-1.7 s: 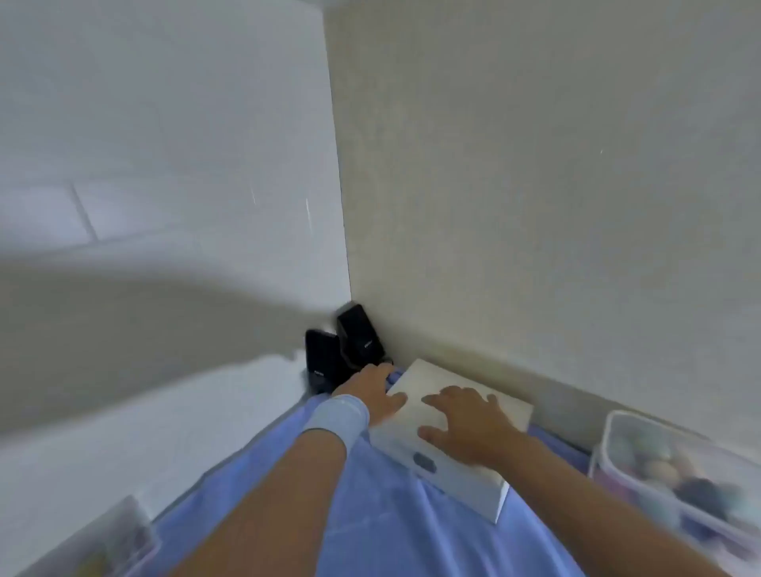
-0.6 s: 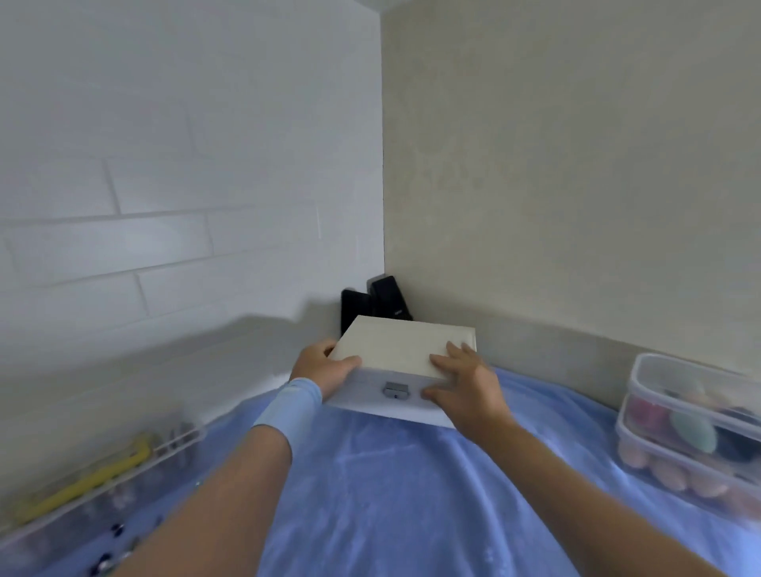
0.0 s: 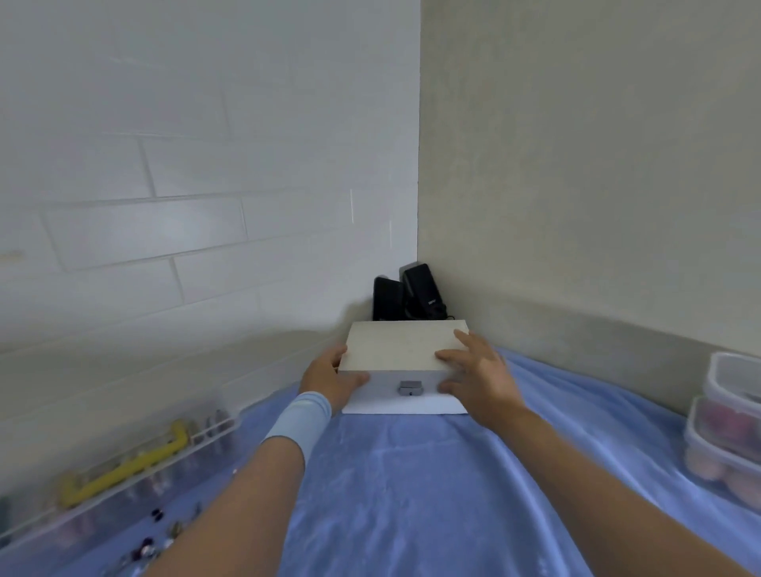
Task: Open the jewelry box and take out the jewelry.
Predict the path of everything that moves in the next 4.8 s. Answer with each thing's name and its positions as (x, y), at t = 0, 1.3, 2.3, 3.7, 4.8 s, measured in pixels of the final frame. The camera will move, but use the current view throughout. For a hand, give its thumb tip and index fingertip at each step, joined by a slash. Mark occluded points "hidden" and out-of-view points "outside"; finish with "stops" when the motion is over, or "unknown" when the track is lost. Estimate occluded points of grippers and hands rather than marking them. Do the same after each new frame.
white jewelry box: (405, 365) (412, 365) (417, 349) (414, 355) (412, 353)
left hand: (368, 374)/(346, 347) (375, 332)/(345, 311) (358, 358)/(364, 327) (374, 339)/(350, 300) (392, 349)/(380, 319)
right hand: (443, 388)/(438, 355) (403, 386)/(425, 401) (446, 324)/(452, 284) (457, 325)/(461, 301) (427, 334)/(423, 339)

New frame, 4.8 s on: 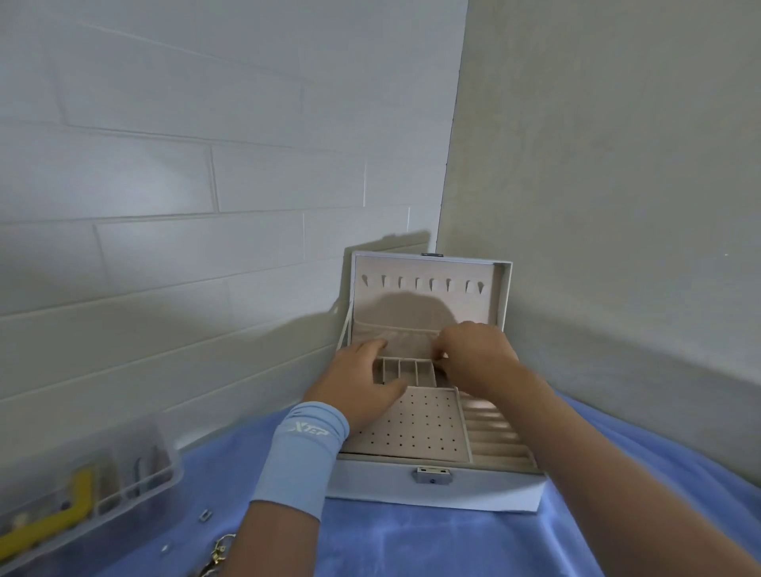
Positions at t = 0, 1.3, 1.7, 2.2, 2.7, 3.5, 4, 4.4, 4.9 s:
beige jewelry tray with compartments: (434, 416) (457, 451) (543, 437) (647, 485) (605, 491) stops
tangled bunch of necklaces: hidden hidden hidden (373, 404) (373, 404) (373, 404) (382, 402) (380, 359) (429, 370)
left hand: (403, 376)/(389, 332) (448, 533)/(399, 389) (513, 507)/(469, 367) (576, 500)/(559, 434) (467, 431)/(465, 394) (342, 386)/(356, 377) (345, 373)/(360, 360) (387, 365)/(389, 357) (432, 356)/(440, 373)
right hand: (447, 357)/(440, 362) (473, 535)/(471, 411) (593, 521)/(526, 426) (617, 536)/(612, 443) (541, 453)/(503, 412) (381, 401)/(363, 395) (380, 394)/(386, 397) (389, 329)/(385, 333) (448, 324)/(443, 335)

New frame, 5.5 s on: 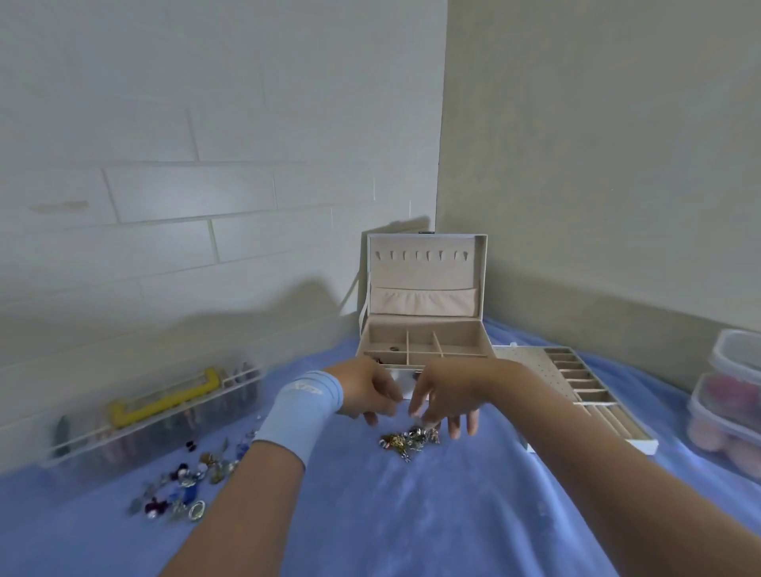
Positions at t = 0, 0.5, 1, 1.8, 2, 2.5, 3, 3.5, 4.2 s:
beige jewelry tray with compartments: (571, 393) (571, 393) (571, 393) (571, 393) (571, 393) (571, 393) (571, 393) (583, 401) (548, 323)
thin chain necklace: hidden (392, 345) (398, 327) (409, 296) (419, 348) (415, 408) (443, 411) stops
left hand: (393, 409)/(400, 405) (373, 330)/(381, 320) (368, 326)/(375, 318) (387, 310)/(393, 321) (382, 353)/(378, 366) (356, 407)/(353, 412) (422, 356)/(431, 358) (498, 391)/(505, 356) (481, 334)/(504, 293)
right hand: (424, 421)/(413, 416) (395, 329)/(388, 332) (396, 346)/(394, 348) (431, 271)/(430, 284) (453, 327)/(461, 341) (478, 410)/(494, 408) (492, 420)/(500, 376) (552, 438)/(532, 377) (541, 340)/(514, 300)

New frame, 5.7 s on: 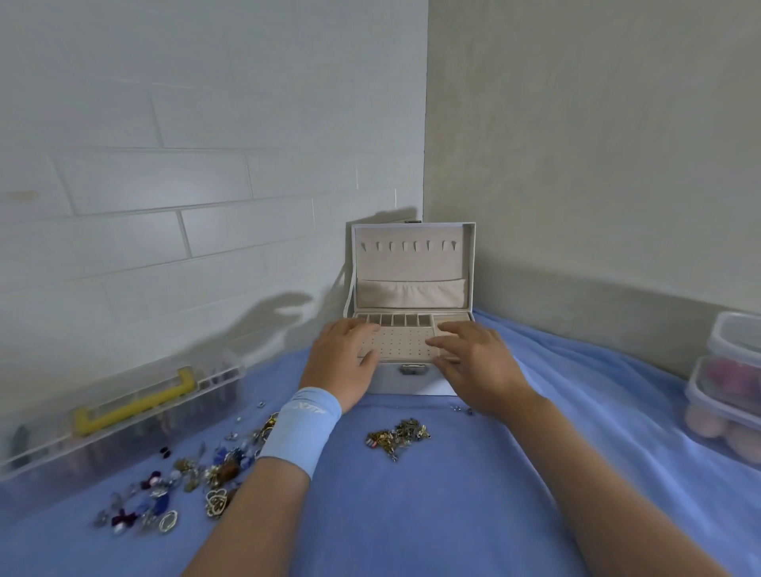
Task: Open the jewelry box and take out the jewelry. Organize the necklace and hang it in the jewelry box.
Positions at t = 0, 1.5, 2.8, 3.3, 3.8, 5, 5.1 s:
fine silver necklace with small pendant: hidden hidden (364, 384) (397, 403) (395, 390) (404, 429) (404, 431)
left hand: (372, 348)/(377, 328) (379, 495)/(382, 481) (317, 373)/(315, 381) (386, 384)/(396, 394) (363, 388)/(372, 403) (340, 413)/(339, 416) (339, 415)/(335, 421)
right hand: (438, 357)/(431, 345) (411, 503)/(395, 490) (407, 372)/(398, 396) (393, 370)/(372, 370) (430, 382)/(437, 408) (471, 422)/(482, 430) (470, 432)/(485, 436)

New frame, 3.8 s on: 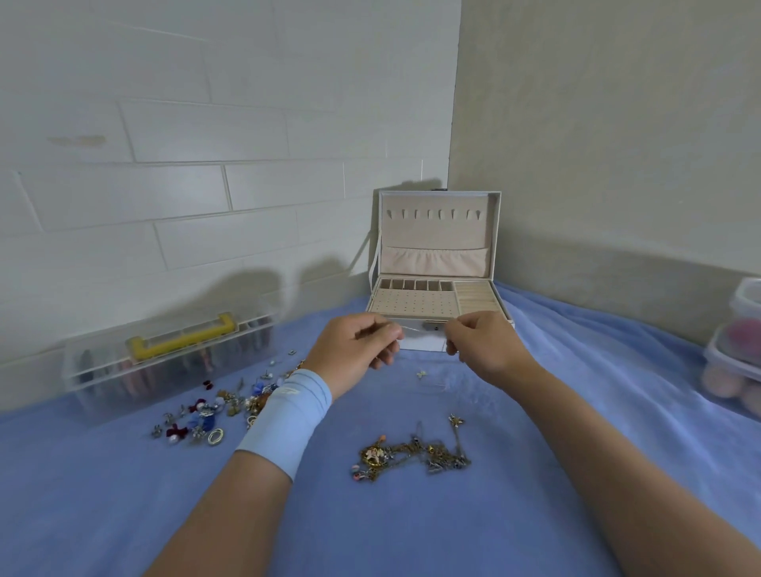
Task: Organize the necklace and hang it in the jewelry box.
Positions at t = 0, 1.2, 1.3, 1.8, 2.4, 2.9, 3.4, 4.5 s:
fine silver necklace with small pendant: (421, 335) (426, 377) (426, 379) (434, 379) (434, 379) (428, 368) (426, 366) hidden
left hand: (392, 331)/(400, 344) (366, 359)/(365, 364) (366, 361)/(361, 368) (357, 348)/(364, 352) (366, 341)/(368, 345) (365, 352)/(367, 356) (369, 353)/(370, 348) (406, 421)/(398, 418)
right hand: (453, 332)/(459, 354) (490, 372)/(501, 380) (489, 382)/(504, 386) (485, 367)/(489, 367) (488, 355)/(492, 360) (498, 370)/(490, 373) (461, 362)/(449, 360) (402, 419)/(408, 420)

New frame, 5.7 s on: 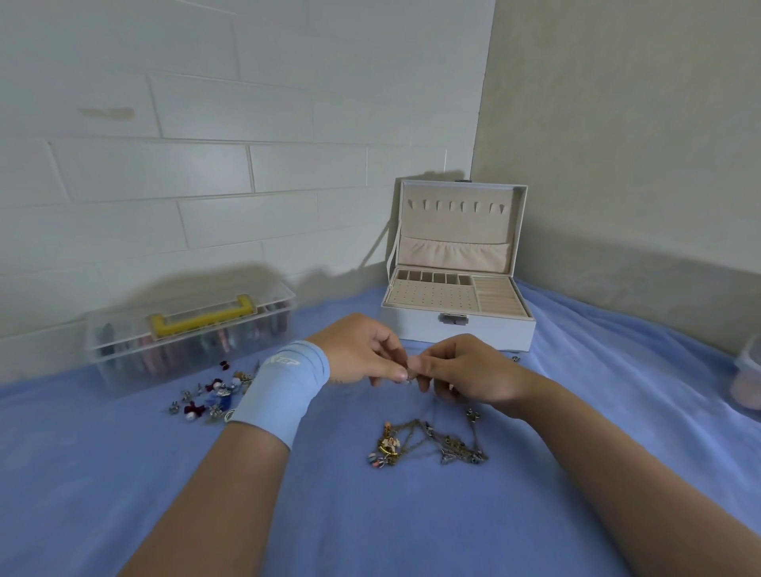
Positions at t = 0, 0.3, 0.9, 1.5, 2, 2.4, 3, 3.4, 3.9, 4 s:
thin silver necklace with charms: (413, 381) (403, 366) (399, 350) (415, 330) (421, 340) (412, 363) (383, 362) (393, 357) (411, 359) (408, 356)
left hand: (407, 373)/(405, 368) (388, 320)/(386, 322) (374, 299)/(374, 301) (398, 309)/(393, 310) (379, 342)/(377, 345) (416, 310)/(429, 314) (416, 281)/(415, 294) (386, 328)/(389, 326) (380, 302)/(382, 316) (374, 291)/(374, 304)
right hand: (402, 360)/(418, 389) (404, 373)/(405, 390) (425, 366)/(423, 378) (437, 323)/(439, 342) (479, 293)/(466, 305) (443, 309)/(415, 303) (408, 356)/(389, 338) (425, 376)/(417, 363) (431, 359)/(431, 357) (432, 357)/(430, 356)

